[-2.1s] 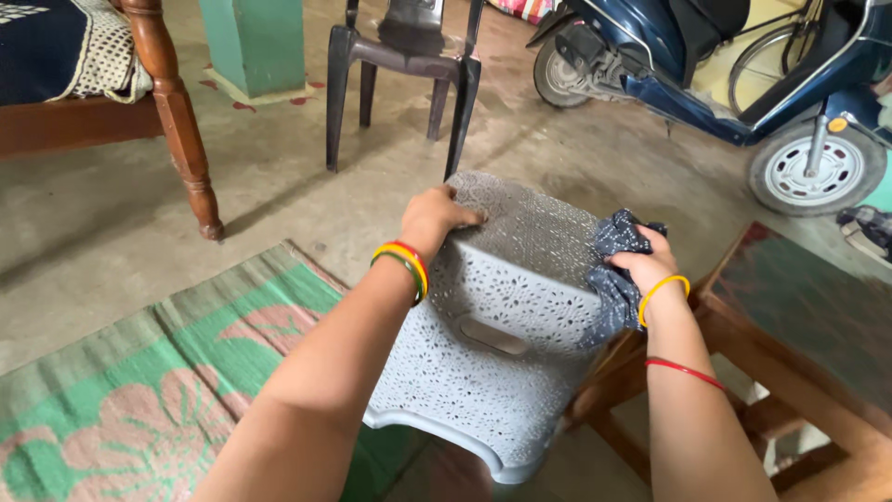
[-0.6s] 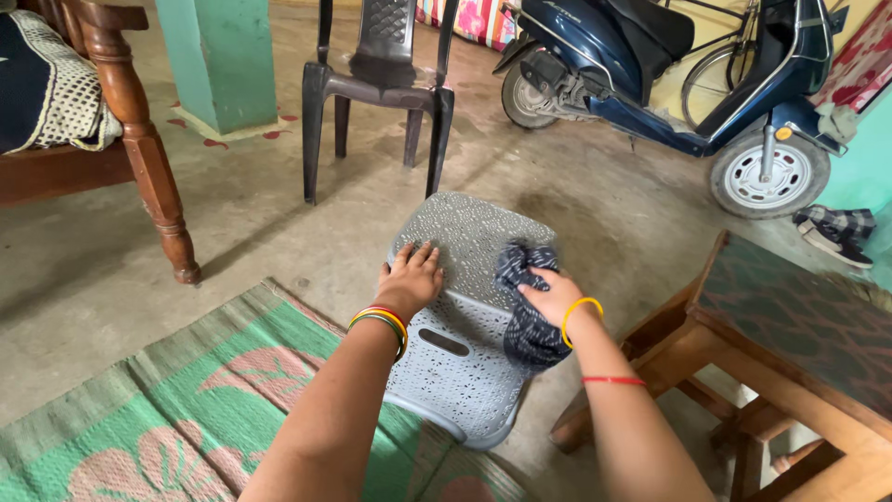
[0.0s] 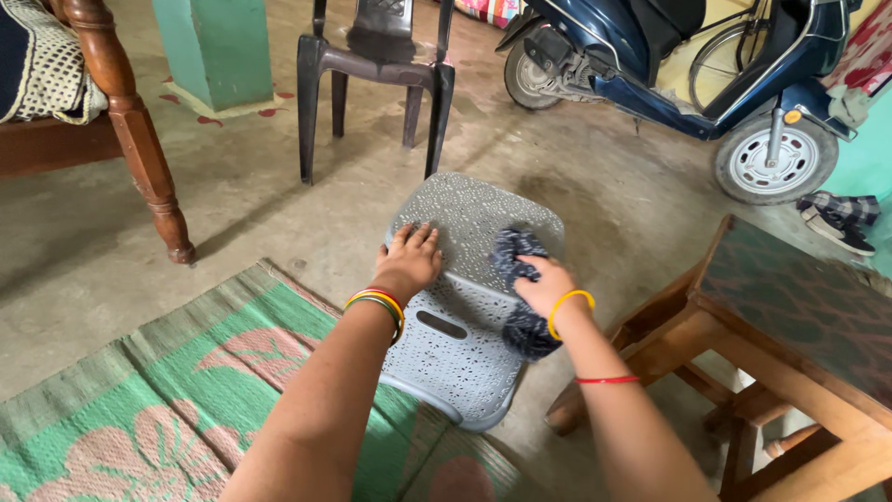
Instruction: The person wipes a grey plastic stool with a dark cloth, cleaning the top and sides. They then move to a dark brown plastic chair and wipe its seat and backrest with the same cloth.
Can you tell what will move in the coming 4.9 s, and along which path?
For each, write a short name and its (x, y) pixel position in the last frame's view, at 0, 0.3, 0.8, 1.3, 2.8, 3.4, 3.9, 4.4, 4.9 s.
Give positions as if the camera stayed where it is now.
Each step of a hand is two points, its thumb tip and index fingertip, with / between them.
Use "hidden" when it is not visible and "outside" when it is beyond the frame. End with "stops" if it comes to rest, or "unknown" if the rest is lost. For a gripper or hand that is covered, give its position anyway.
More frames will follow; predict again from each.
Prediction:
dark patterned cloth: (523, 290) (495, 242) (524, 262) (514, 268) (504, 270) (507, 278) (443, 212) (528, 214) (507, 253)
left hand: (438, 254)/(434, 230) (441, 253)/(437, 230) (447, 247)/(447, 226) (440, 256)/(439, 233) (450, 262)/(432, 229) (442, 233)/(431, 207) (417, 223)/(411, 195) (412, 223)/(402, 197) (411, 224)/(404, 202)
right hand: (516, 281)/(519, 256) (486, 265)/(490, 240) (517, 265)/(526, 243) (507, 269)/(514, 245) (503, 271)/(499, 250) (512, 293)/(505, 268) (440, 236)/(437, 217) (521, 225)/(522, 206) (513, 268)/(507, 251)

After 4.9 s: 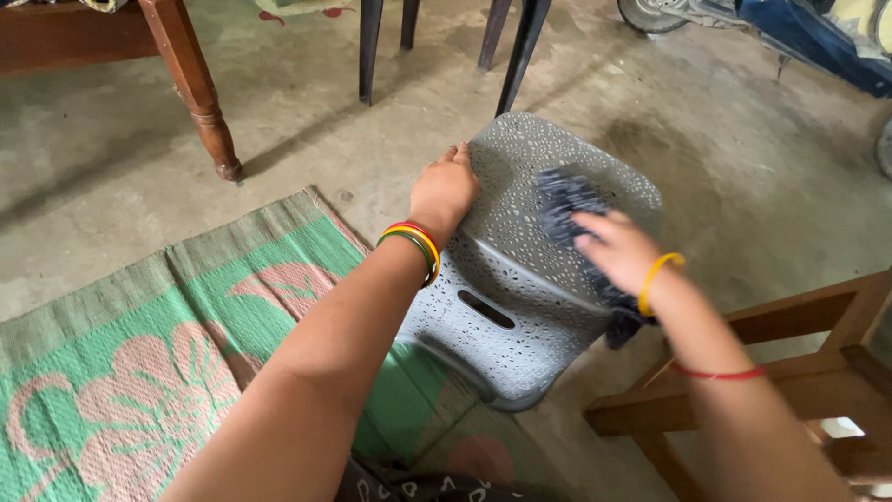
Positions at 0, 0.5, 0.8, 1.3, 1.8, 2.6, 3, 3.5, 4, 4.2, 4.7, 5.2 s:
grey perforated plastic stool: (519, 261) (519, 261) (519, 261) (519, 261) (562, 239) (537, 229) (554, 225) (593, 225) (589, 233) (574, 233) (577, 217) (577, 217)
dark patterned cloth: (578, 223) (499, 164) (631, 218) (504, 214) (602, 201) (613, 228) (641, 239) (643, 235) (626, 250) (621, 227) (612, 197) (608, 198)
left hand: (464, 173)/(459, 144) (463, 171)/(461, 145) (464, 170)/(460, 145) (464, 167)/(447, 153) (540, 173)/(512, 132) (496, 229)/(469, 242) (479, 240)/(475, 258) (566, 244)/(547, 249) (554, 169)/(524, 124) (534, 174)/(523, 145) (549, 189)/(542, 163) (555, 187)/(550, 165)
right hand: (582, 244)/(579, 220) (495, 207)/(482, 184) (625, 229)/(615, 203) (500, 290)/(486, 228) (574, 264)/(580, 198) (608, 214)/(628, 179) (638, 236)/(658, 196) (635, 228)/(651, 190) (618, 251)/(620, 213) (612, 244)/(613, 208) (607, 213)/(603, 198) (603, 228)/(592, 209)

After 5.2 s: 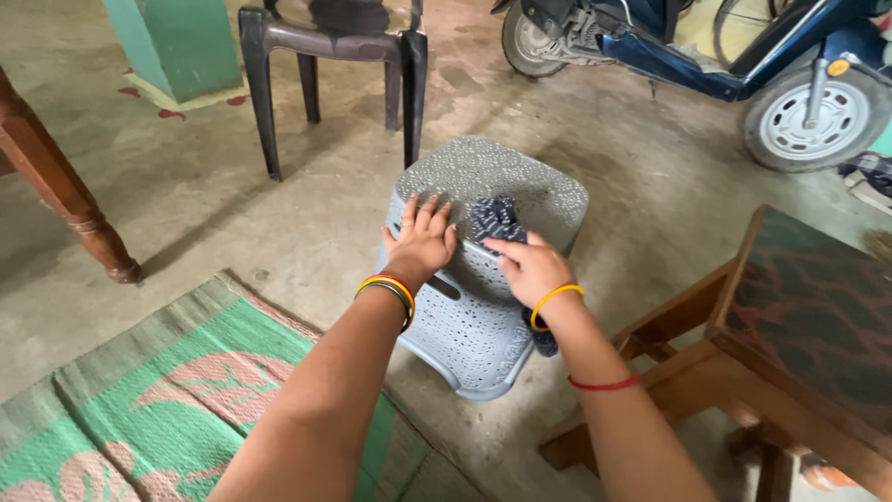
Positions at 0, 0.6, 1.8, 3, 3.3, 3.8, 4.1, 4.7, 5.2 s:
dark patterned cloth: (499, 230) (496, 235) (433, 234) (407, 192) (467, 351) (422, 260) (490, 348) (438, 277) (465, 318)
left hand: (452, 227)/(447, 207) (453, 230)/(448, 206) (367, 328)/(346, 282) (368, 323)/(351, 280) (370, 323)/(351, 278) (370, 324)/(354, 277) (373, 322)/(355, 275) (370, 318)/(352, 275) (366, 318)/(346, 273)
right hand: (502, 259)/(488, 243) (508, 263)/(492, 245) (434, 257)/(426, 247) (412, 243)/(410, 234) (453, 384)/(452, 372) (397, 286)/(400, 270) (464, 381)/(467, 371) (412, 312)/(404, 292) (425, 345)/(423, 332)

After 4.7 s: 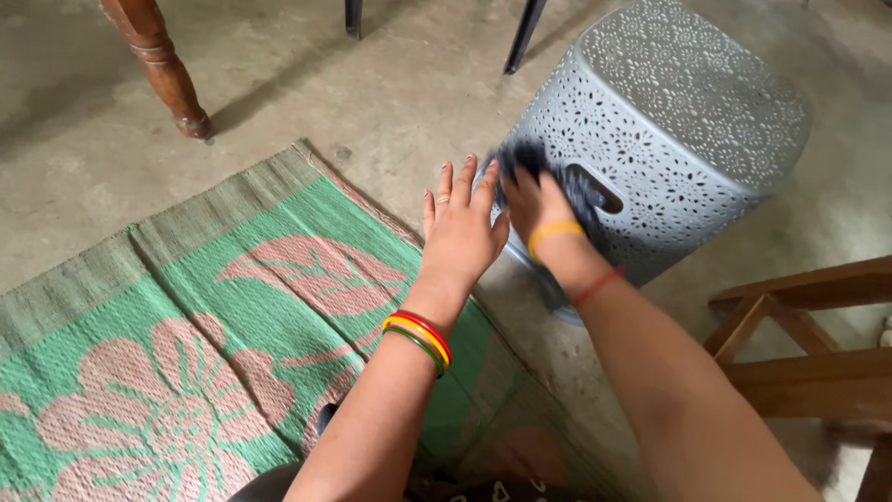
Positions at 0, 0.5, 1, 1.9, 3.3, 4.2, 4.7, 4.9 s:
dark patterned cloth: (551, 181) (572, 230) (578, 250) (583, 273) (532, 141) (534, 161) (634, 84) (645, 124)
right hand: (515, 215)/(506, 192) (522, 252)/(518, 238) (556, 274)/(557, 269) (575, 305)/(570, 296) (519, 184)/(518, 174) (520, 209)/(513, 188) (640, 119)/(630, 92) (649, 103)/(660, 78)

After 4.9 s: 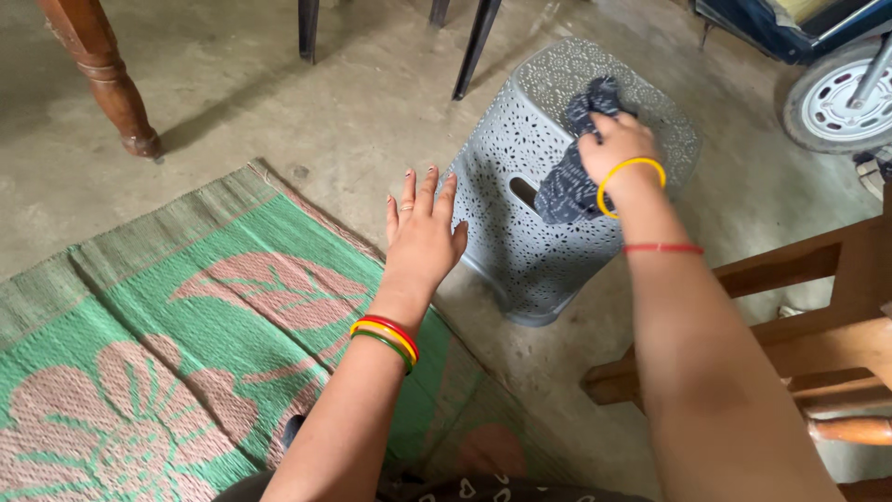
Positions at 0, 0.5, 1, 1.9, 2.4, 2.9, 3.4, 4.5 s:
dark patterned cloth: (578, 153) (570, 155) (580, 156) (583, 165) (612, 181) (655, 207) (621, 193) (621, 191)
left hand: (463, 228)/(450, 177) (465, 229)/(452, 179) (468, 229)/(454, 180) (472, 238)/(460, 190) (473, 238)/(462, 189) (474, 236)/(460, 189) (475, 239)/(462, 192) (545, 195)/(544, 206)
right hand: (580, 135)/(589, 114) (580, 141)/(576, 115) (585, 141)/(585, 116) (572, 129)/(582, 122) (599, 134)/(611, 134) (664, 162)/(674, 153) (619, 167)/(627, 148) (628, 157)/(631, 151)

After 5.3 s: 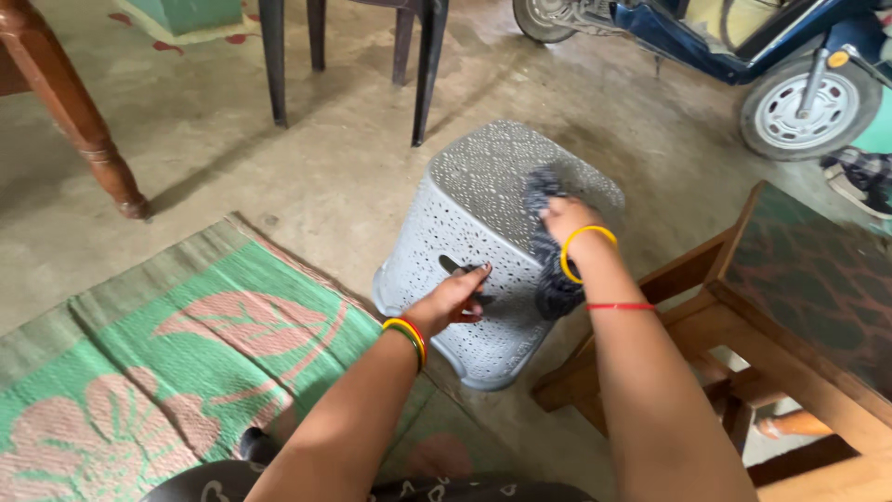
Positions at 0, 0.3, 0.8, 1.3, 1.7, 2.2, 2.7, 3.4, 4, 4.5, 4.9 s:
dark patterned cloth: (551, 244) (548, 237) (548, 214) (559, 230) (513, 257) (501, 232) (576, 199) (559, 235) (529, 255) (519, 209) (508, 251)
left hand: (487, 269)/(481, 284) (494, 237)/(467, 188) (485, 228)/(478, 199) (484, 224)/(477, 192) (482, 224)/(474, 185) (480, 226)/(474, 180) (485, 232)/(476, 188) (479, 234)/(472, 196) (479, 219)/(450, 170) (481, 226)/(448, 168) (474, 210)/(444, 160)
right hand: (544, 212)/(549, 207) (534, 210)/(537, 173) (526, 201)/(524, 184) (555, 200)/(554, 183) (501, 234)/(489, 214) (486, 198)/(477, 180) (543, 195)/(550, 173) (560, 204)/(568, 184) (531, 233)/(515, 207) (514, 180)/(514, 157) (503, 224)/(483, 199)

